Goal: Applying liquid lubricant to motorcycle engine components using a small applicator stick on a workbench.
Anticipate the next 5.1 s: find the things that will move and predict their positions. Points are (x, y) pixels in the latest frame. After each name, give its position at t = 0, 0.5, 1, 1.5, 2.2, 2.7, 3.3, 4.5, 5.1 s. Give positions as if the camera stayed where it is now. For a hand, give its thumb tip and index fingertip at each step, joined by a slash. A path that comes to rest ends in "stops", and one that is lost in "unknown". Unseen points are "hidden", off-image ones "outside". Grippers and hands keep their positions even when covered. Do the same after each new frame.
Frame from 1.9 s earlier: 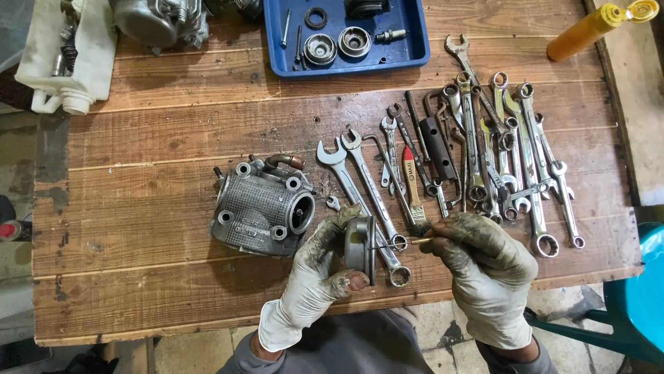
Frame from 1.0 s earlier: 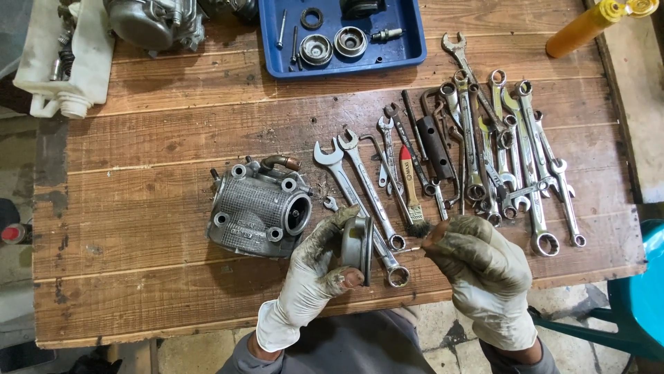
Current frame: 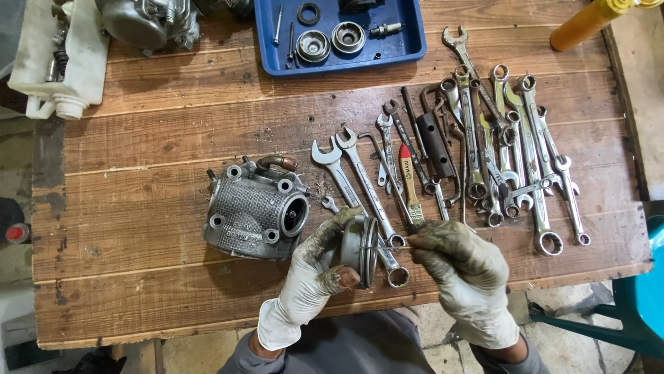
thin applicator stick: (396, 248) (403, 240) (406, 252) (406, 249) (399, 243) (405, 247) (408, 254) (406, 264) (412, 256)
left hand: (363, 276)/(352, 215) (356, 277)/(355, 213) (357, 273)/(356, 215) (359, 272)/(353, 213) (361, 270)/(363, 216) stops
right hand: (413, 256)/(419, 243) (423, 250)/(427, 237) (429, 256)/(420, 247) (428, 252)/(424, 245) (423, 252)/(419, 241) (421, 254)/(419, 244) (426, 261)/(418, 261) (417, 267)/(419, 271) (422, 265)/(433, 252)

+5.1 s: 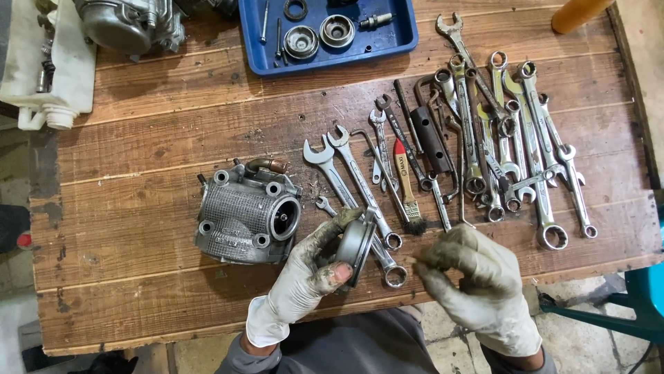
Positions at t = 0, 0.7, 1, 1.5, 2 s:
thin applicator stick: (403, 259) (401, 266) (405, 246) (384, 249) (393, 264)
right hand: (414, 267)/(423, 255) (414, 276)/(416, 266) (424, 256)/(422, 247) (401, 258)/(403, 241) (413, 269)/(411, 258)

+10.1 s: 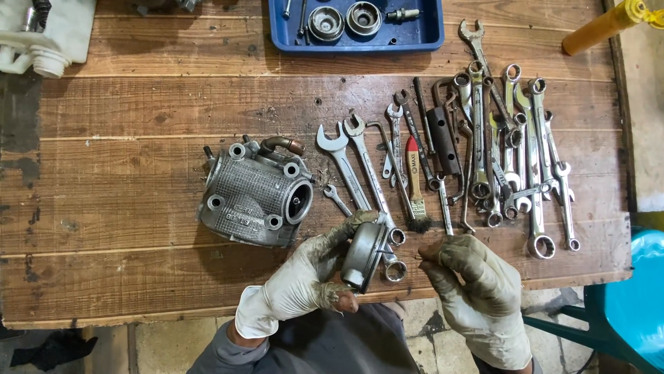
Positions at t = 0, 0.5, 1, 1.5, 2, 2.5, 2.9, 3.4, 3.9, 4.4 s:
thin applicator stick: (407, 256) (405, 269) (390, 259) (410, 251) (413, 253) (411, 244) (417, 251) (395, 245) (409, 248) (418, 252)
left hand: (358, 305)/(375, 217) (354, 298)/(376, 214) (358, 299)/(376, 216) (356, 299)/(373, 217) (362, 300)/(373, 216) (363, 298)/(375, 216) (364, 297)/(375, 215) (368, 295)/(381, 216) (360, 295)/(373, 215) (361, 297)/(373, 218)
right hand: (419, 270)/(433, 256) (415, 274)/(431, 268) (410, 269)/(426, 249) (425, 267)/(437, 250) (428, 261)/(447, 253) (430, 255)/(440, 237) (436, 261)/(442, 252) (414, 261)/(437, 240) (424, 262)/(447, 245) (427, 265)/(453, 251)

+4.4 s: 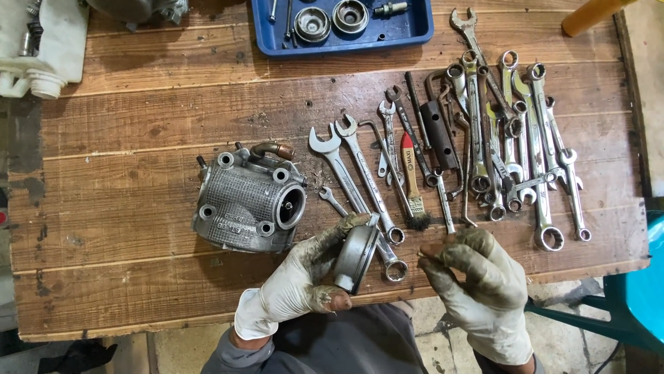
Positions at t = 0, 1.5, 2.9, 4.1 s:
thin applicator stick: (412, 252) (397, 267) (392, 277) (399, 266)
right hand: (423, 266)/(447, 250) (413, 275)/(432, 259) (408, 283)/(418, 275) (416, 279)/(430, 264)

